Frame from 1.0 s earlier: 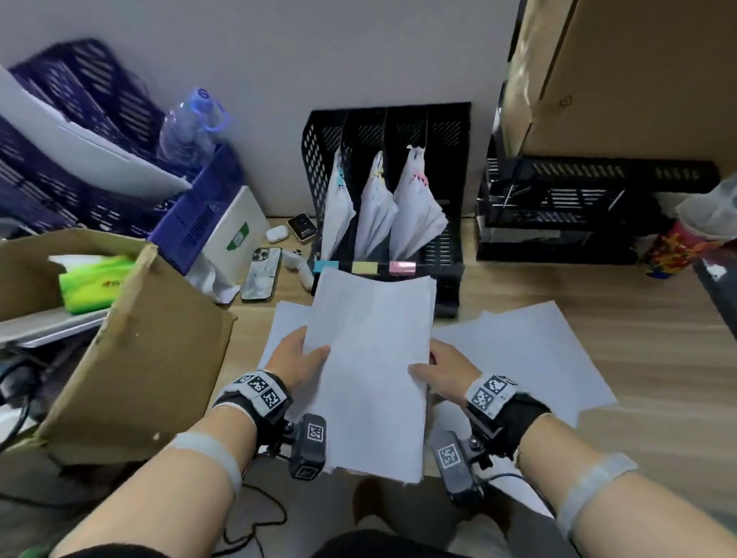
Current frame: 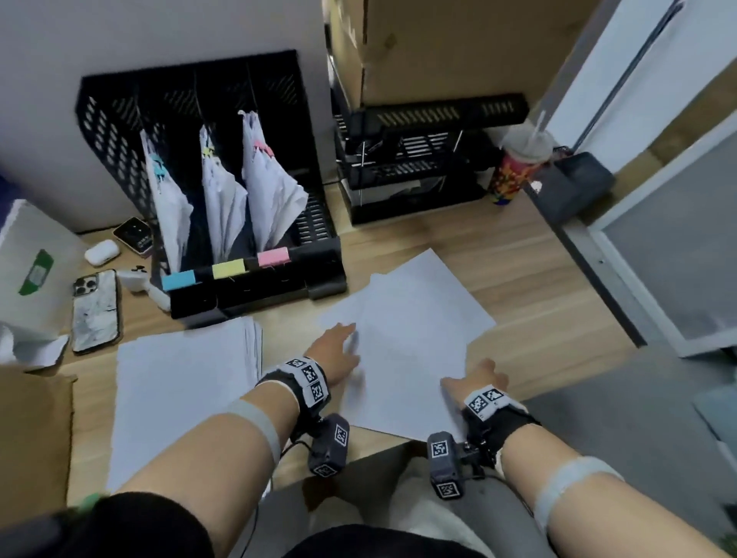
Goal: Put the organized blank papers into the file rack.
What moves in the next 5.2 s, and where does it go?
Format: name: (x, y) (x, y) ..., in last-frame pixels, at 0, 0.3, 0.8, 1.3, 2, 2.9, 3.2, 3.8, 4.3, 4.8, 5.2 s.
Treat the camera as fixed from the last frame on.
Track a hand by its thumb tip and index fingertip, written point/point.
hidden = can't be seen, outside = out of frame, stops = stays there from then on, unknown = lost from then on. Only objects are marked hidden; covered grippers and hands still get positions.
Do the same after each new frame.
thick stack of blank white paper: (184, 397) (184, 397) (184, 397) (184, 397) (184, 397) (192, 415) (195, 421) (220, 417) (242, 266) (310, 297) (341, 272)
few loose white sheets: (409, 343) (426, 333) (433, 326) (436, 293) (455, 274) (173, 444) hidden hidden hidden hidden hidden
left hand: (356, 357)/(353, 326) (364, 349)/(360, 337) (380, 347)/(361, 335) (375, 326)/(387, 299) (404, 265)/(401, 251) (135, 427)/(125, 417) (140, 433)/(114, 419) (176, 423)/(178, 418) (203, 306)/(198, 284) (282, 309)/(268, 285) (301, 266)/(297, 265)
right hand: (446, 384)/(478, 376) (436, 373)/(465, 366) (446, 355)/(470, 355) (453, 325)/(466, 317) (490, 290)/(492, 271) (248, 408)/(247, 412) (246, 406)/(259, 385) (259, 402)/(270, 393) (305, 291)/(299, 259) (358, 321)/(349, 310) (362, 323)/(361, 305)

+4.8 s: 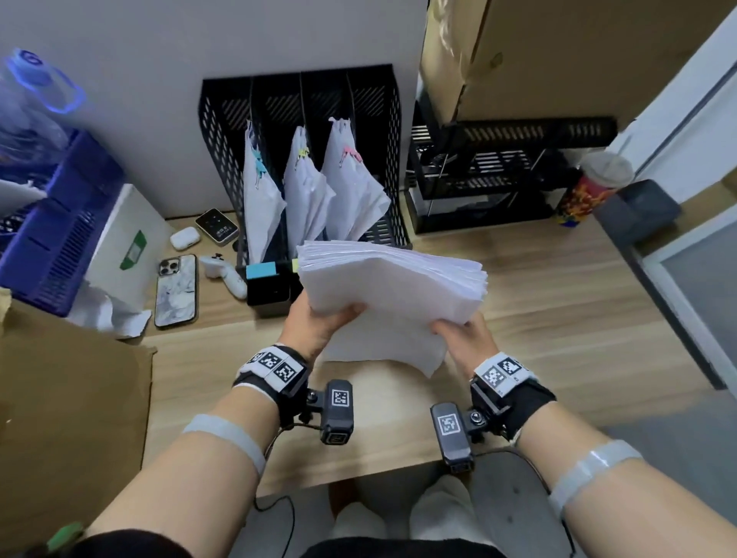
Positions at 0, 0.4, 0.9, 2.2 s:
thick stack of blank white paper: (389, 299) (422, 278) (493, 191) (378, 143)
paper bundle with pink clips: (351, 186) (351, 186) (351, 186) (331, 172)
left hand: (364, 307)/(350, 283) (390, 268)/(381, 267) (405, 200)/(403, 182) (338, 194)/(334, 187)
right hand: (433, 327)/(426, 316) (440, 329)/(437, 311) (536, 225)/(559, 238) (386, 182)/(389, 175)

